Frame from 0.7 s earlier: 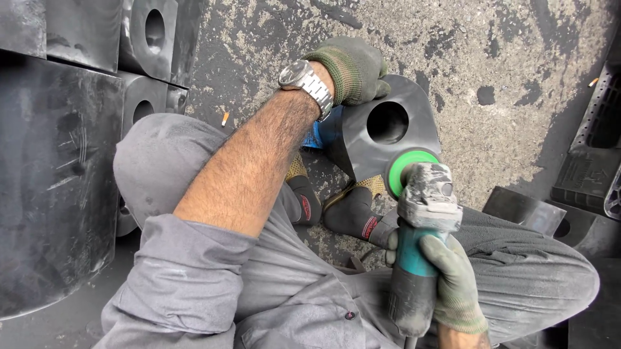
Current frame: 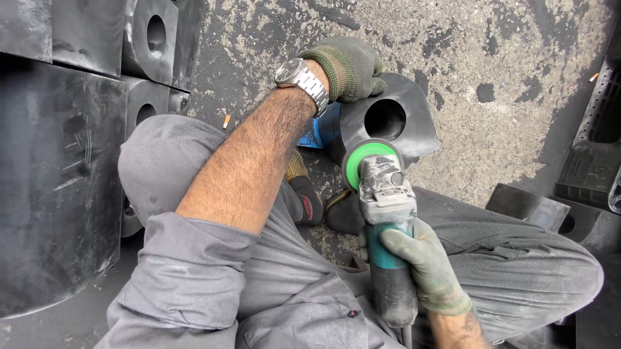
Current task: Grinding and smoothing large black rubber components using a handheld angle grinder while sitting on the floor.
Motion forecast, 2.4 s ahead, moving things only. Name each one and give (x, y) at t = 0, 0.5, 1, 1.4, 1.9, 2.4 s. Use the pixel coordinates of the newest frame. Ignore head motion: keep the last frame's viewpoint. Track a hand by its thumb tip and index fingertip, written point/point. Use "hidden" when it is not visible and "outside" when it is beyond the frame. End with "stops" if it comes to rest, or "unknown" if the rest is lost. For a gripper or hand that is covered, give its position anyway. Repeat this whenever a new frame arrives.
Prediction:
teal angle grinder with green disc: (388, 225) (395, 206) (398, 199) (455, 223) (455, 223) (435, 220)
right hand: (393, 234)/(374, 225) (405, 214)/(382, 207) (405, 205)/(384, 197) (465, 226)/(437, 207) (459, 225)/(431, 207) (434, 225)/(409, 210)

